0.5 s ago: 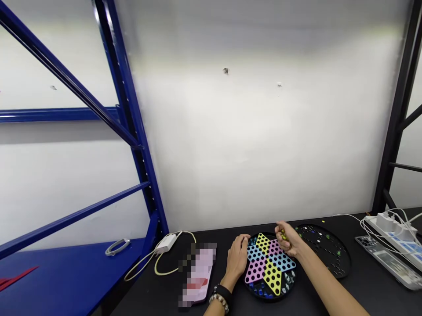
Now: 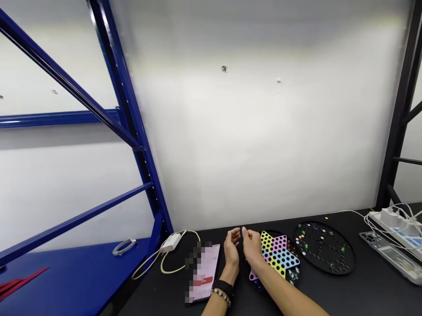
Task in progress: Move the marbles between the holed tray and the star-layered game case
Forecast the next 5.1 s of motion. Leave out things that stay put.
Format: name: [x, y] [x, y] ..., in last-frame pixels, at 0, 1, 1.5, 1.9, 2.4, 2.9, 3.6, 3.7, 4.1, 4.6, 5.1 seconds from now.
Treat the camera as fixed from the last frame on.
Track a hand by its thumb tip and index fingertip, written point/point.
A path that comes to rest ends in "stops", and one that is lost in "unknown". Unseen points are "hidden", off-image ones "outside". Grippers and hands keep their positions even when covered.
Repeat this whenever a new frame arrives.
right hand: [240, 226]/[244, 242] [239, 265]/[240, 251] [300, 235]/[298, 226] [297, 234]/[299, 235] [297, 231]/[309, 239] [313, 218]/[318, 226] [303, 232]/[305, 239] [307, 224]/[308, 232] [298, 229]/[299, 229] [319, 237]/[328, 246] [336, 232]/[341, 239]

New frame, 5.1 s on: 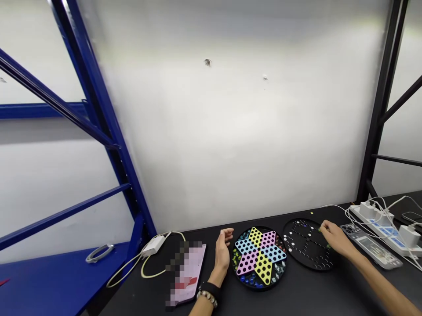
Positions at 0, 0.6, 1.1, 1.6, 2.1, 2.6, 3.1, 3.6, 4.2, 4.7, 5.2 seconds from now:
round black holed tray with printed game face: [309, 244] [309, 244] [309, 244] [309, 244] [309, 244] [309, 244] [309, 244] [309, 244] [309, 244] [304, 259] [298, 260]
left hand: [221, 230]/[232, 231] [222, 230]/[233, 232] [223, 230]/[234, 232] [223, 230]/[234, 232] [223, 231]/[234, 233] [222, 233]/[233, 235] [222, 232]/[234, 235] [223, 232]/[234, 235] [230, 230]/[236, 234] stops
right hand: [319, 227]/[323, 234] [317, 231]/[317, 231] [316, 233]/[318, 235] [315, 232]/[318, 235] [298, 229]/[305, 243] [253, 217]/[255, 228] [251, 227]/[251, 232] [255, 231]/[251, 227] [308, 250]/[309, 233] [315, 291]/[317, 296] [306, 279]/[305, 280]

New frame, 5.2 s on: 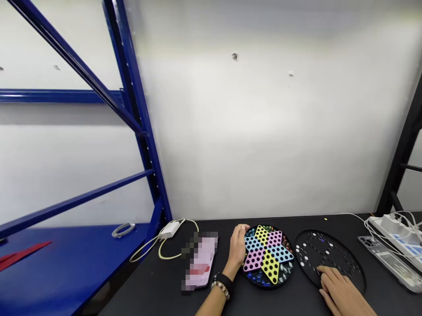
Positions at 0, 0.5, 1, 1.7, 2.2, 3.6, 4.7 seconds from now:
round black holed tray with printed game face: [329, 262] [284, 259] [268, 255] [269, 254] [268, 252] [269, 254] [270, 256]
left hand: [243, 225]/[249, 230] [236, 224]/[247, 228] [249, 237]/[249, 226] [261, 254]/[258, 233] [277, 291]/[268, 239] [258, 247]/[249, 229] [259, 253]/[250, 232]
right hand: [320, 284]/[318, 285] [303, 220]/[303, 226] [278, 226]/[276, 228] [272, 260]/[270, 230] [278, 274]/[271, 233] [279, 247]/[281, 229] [279, 265]/[280, 232]

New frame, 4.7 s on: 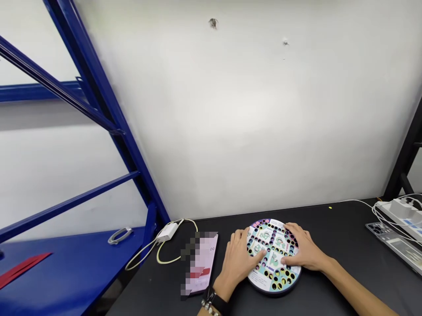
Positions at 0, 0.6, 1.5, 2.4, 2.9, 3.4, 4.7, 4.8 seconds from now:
round black holed tray with printed game face: [273, 255] [277, 263] [319, 228] [323, 231] stops
left hand: [262, 251]/[251, 229] [261, 245]/[256, 225] [250, 244]/[250, 237] [251, 244]/[252, 237] stops
right hand: [283, 262]/[283, 226] [283, 241]/[284, 219] [303, 235]/[300, 233] [288, 235]/[288, 241] [291, 235]/[296, 251] [302, 220]/[305, 236] [296, 230]/[291, 226] [288, 235]/[283, 226]

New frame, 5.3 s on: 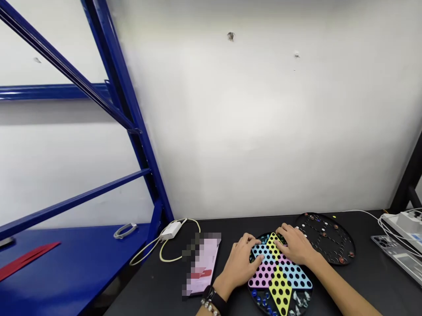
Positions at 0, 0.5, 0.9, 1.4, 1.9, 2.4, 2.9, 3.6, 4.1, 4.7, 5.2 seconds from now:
right hand: [277, 238]/[277, 237] [281, 234]/[283, 244] [283, 232]/[289, 247] [283, 231]/[291, 247] [305, 221]/[305, 226] [280, 239]/[286, 248] [280, 240]/[288, 251] stops

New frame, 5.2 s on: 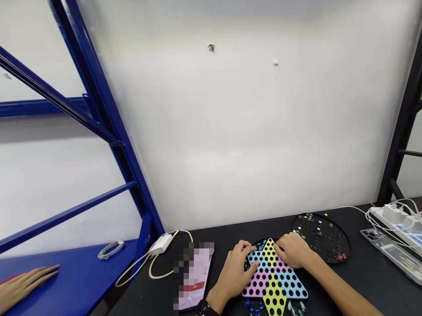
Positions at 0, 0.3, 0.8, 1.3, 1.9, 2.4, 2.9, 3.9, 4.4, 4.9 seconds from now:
round game case with coloured star board: [272, 276] [272, 276] [272, 276] [273, 275] [273, 275] [267, 267] [266, 272] stops
handful of light blue marbles: hidden hidden hidden hidden hidden hidden hidden [251, 257] [277, 258] hidden
left hand: [256, 261]/[258, 252] [256, 261]/[258, 251] [256, 262]/[258, 252] [255, 262]/[258, 252] [255, 261]/[256, 253] [248, 255]/[242, 257] [245, 250]/[244, 249] [255, 241]/[257, 260] [280, 258]/[276, 253] [271, 308]/[265, 252]
right hand: [275, 242]/[283, 255] [275, 243]/[283, 256] [275, 242]/[284, 256] [278, 238]/[286, 254] [302, 221]/[306, 227] [278, 259]/[278, 248] [274, 259]/[271, 243] [270, 233]/[264, 252] [271, 233]/[273, 255] [302, 228]/[304, 232]

